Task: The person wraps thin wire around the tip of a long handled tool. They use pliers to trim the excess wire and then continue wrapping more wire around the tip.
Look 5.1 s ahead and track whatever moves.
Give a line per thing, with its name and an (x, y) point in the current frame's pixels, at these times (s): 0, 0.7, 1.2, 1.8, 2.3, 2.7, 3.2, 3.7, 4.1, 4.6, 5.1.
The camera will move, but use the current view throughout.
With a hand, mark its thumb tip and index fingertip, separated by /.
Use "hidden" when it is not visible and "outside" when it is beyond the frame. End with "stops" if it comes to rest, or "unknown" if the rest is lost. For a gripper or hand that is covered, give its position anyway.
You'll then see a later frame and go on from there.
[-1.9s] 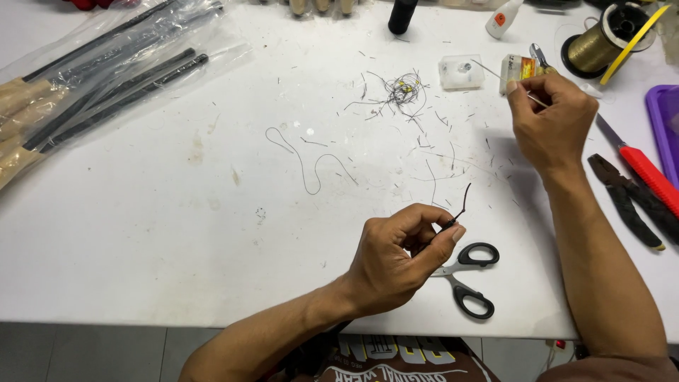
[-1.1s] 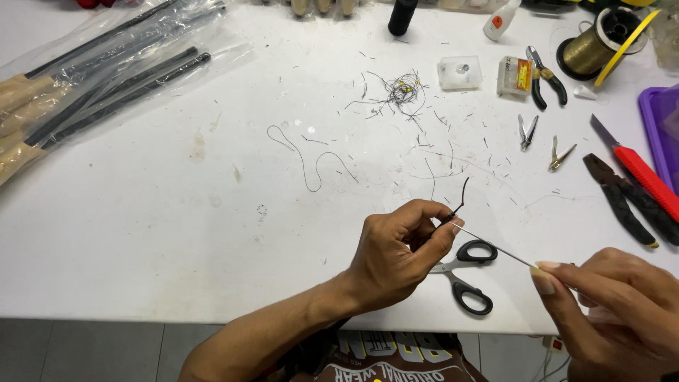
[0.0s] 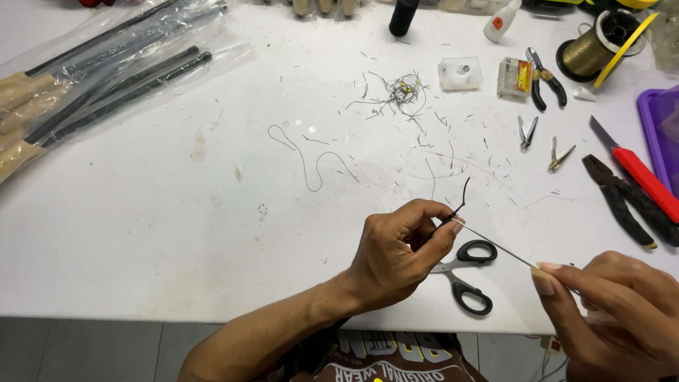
long thin metal needle: (504, 249) (535, 229) (487, 99) (481, 109) stops
gold nail clipper: (558, 158) (558, 158) (558, 158) (558, 158) (558, 158) (558, 158) (566, 157) (569, 157) (573, 156) (577, 174) (539, 201)
left hand: (456, 226)/(451, 228) (456, 226)/(449, 228) (457, 225)/(450, 226) (456, 226)/(451, 227) (458, 228)/(452, 225) (460, 229)/(454, 230) (452, 221)/(445, 222) (457, 227)/(449, 208) (448, 222)/(449, 209) (451, 230)/(452, 214) (453, 237)/(453, 221)
right hand: (538, 265)/(547, 268) (582, 255)/(598, 256) (486, 116)/(492, 123) (485, 101)/(494, 109) (573, 117)/(578, 123) (556, 120)/(569, 120) (555, 144)/(563, 155) (556, 143)/(559, 162) (563, 142)/(559, 159) (534, 160)/(535, 164) (510, 204)/(505, 205)

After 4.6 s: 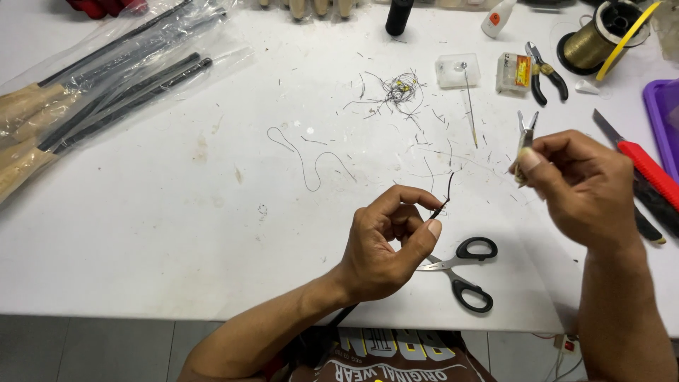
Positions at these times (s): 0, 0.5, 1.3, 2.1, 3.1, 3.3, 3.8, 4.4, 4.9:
gold nail clipper: (522, 163) (488, 191) (503, 224) (475, 233) (470, 237) (469, 237) (464, 236) (473, 230) (502, 213)
left hand: (437, 226)/(439, 210) (440, 233)/(440, 216) (449, 231)/(451, 222) (450, 232)/(445, 235) (449, 236)/(444, 238) (448, 236)/(445, 239) (448, 233)/(443, 238) (450, 234)/(450, 237) (448, 227)/(451, 223)
right hand: (525, 155)/(527, 159) (497, 199)/(493, 200) (498, 253)/(551, 214) (465, 257)/(519, 245) (463, 262)/(515, 251) (462, 260)/(515, 253) (461, 257)/(508, 249) (471, 254)/(524, 244) (505, 229)/(545, 216)

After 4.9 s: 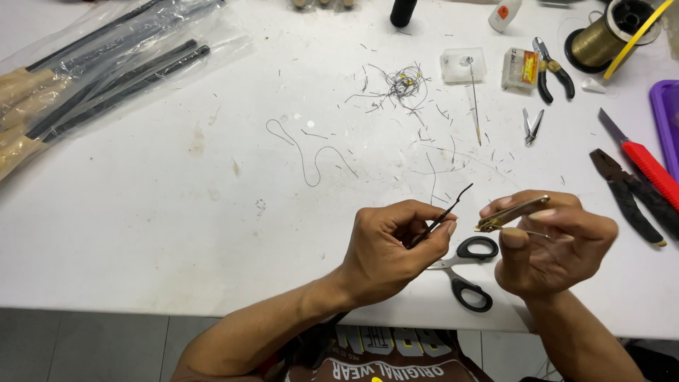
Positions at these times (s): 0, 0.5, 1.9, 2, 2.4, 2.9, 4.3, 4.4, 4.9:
black telescopic rod with thin cord tip: (425, 232) (425, 236) (435, 226) (436, 226) (443, 225) (442, 227) (441, 243) (442, 241) (448, 220)
gold nail clipper: (510, 215) (502, 216) (547, 139) stops
left hand: (451, 227)/(454, 223) (451, 228)/(430, 165) (446, 231)/(441, 205) (449, 231)/(439, 198) (450, 231)/(440, 190) (450, 232)/(440, 191) (443, 257)/(428, 267) (444, 252)/(431, 264) (447, 228)/(441, 237)
right hand: (510, 231)/(551, 218) (500, 228)/(506, 221) (497, 151)/(493, 153) (483, 180)/(466, 173) (464, 208)/(456, 204) (458, 218)/(446, 214) (602, 104)/(595, 122) (607, 103)/(597, 116) (566, 109)/(556, 118)

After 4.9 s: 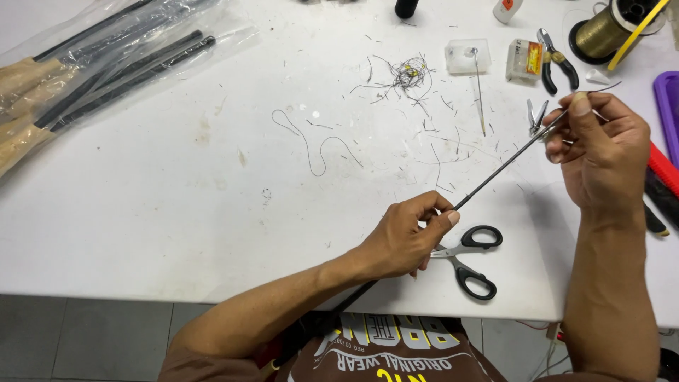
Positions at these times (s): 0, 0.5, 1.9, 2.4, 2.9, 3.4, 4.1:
black telescopic rod with thin cord tip: (456, 208) (439, 181) (436, 191) (440, 181) (434, 178) (438, 179) (438, 192)
length of thin black wire: (313, 152) (313, 152) (309, 151) (414, 119) (438, 139) (472, 165) (472, 161)
left hand: (456, 215)/(449, 225) (441, 186)/(437, 197) (442, 191)/(447, 185) (441, 190)/(440, 194) (437, 186)/(435, 191) (440, 188)/(438, 187) (446, 197)/(442, 179)
right hand: (575, 97)/(564, 106) (475, 141)/(459, 147) (365, 167)/(372, 163) (549, 97)/(538, 102) (623, 157)/(619, 98) (501, 177)/(514, 141) (473, 192)/(481, 189)

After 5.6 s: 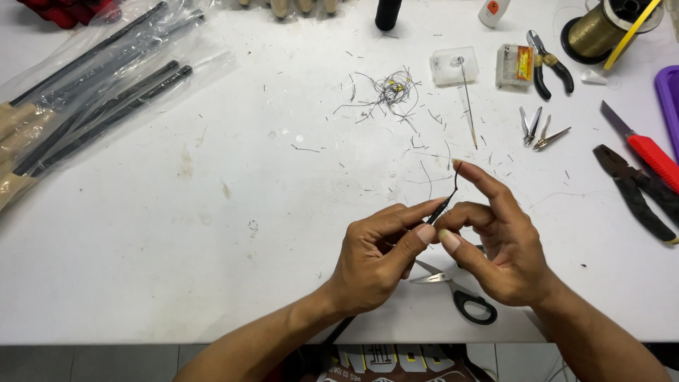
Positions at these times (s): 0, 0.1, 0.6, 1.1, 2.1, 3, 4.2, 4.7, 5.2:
black telescopic rod with thin cord tip: (430, 222) (431, 222) (435, 227) (444, 234) (436, 227) (430, 230) (430, 230) (425, 238) (428, 238)
length of thin black wire: (443, 215) (445, 215) (453, 220) (451, 216) hidden hidden hidden (447, 231) (443, 228)
left hand: (427, 233)/(440, 200) (428, 232)/(441, 201) (428, 237)/(447, 212) (438, 245)/(453, 224) (430, 237)/(431, 233) (423, 230)/(423, 233) (424, 231)/(423, 232) (419, 228)/(419, 231) (421, 233)/(420, 234)
right hand: (447, 238)/(461, 163) (446, 240)/(456, 165) (464, 225)/(450, 203) (463, 224)/(462, 213) (443, 229)/(441, 222) (439, 229)/(438, 222) (441, 230)/(437, 221) (468, 236)/(477, 217) (464, 239)/(457, 232)

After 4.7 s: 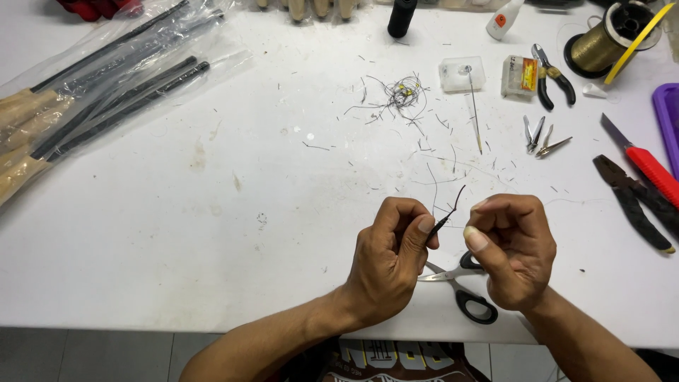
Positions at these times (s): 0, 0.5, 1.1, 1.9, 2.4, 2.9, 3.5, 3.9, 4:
black telescopic rod with thin cord tip: (434, 231) (437, 231) (438, 231) (440, 231) (438, 231) (438, 231) (440, 225) (451, 218) (450, 218)
length of thin black wire: (454, 226) (450, 223) (450, 227) (447, 229) (445, 226) (445, 224) (442, 219) (452, 210) (451, 210)
left hand: (428, 221)/(427, 225) (431, 226)/(429, 227) (433, 227)/(429, 229) (435, 227)/(432, 230) (433, 226)/(430, 229) (434, 226)/(431, 230) (431, 228)/(425, 223) (441, 234)/(446, 212) (440, 232)/(447, 213)
right hand: (474, 232)/(483, 214) (470, 234)/(464, 227) (463, 233)/(460, 235) (458, 239)/(453, 233) (451, 236)/(447, 236) (450, 236)/(444, 235) (449, 232)/(445, 230) (458, 226)/(451, 221) (457, 226)/(451, 220)

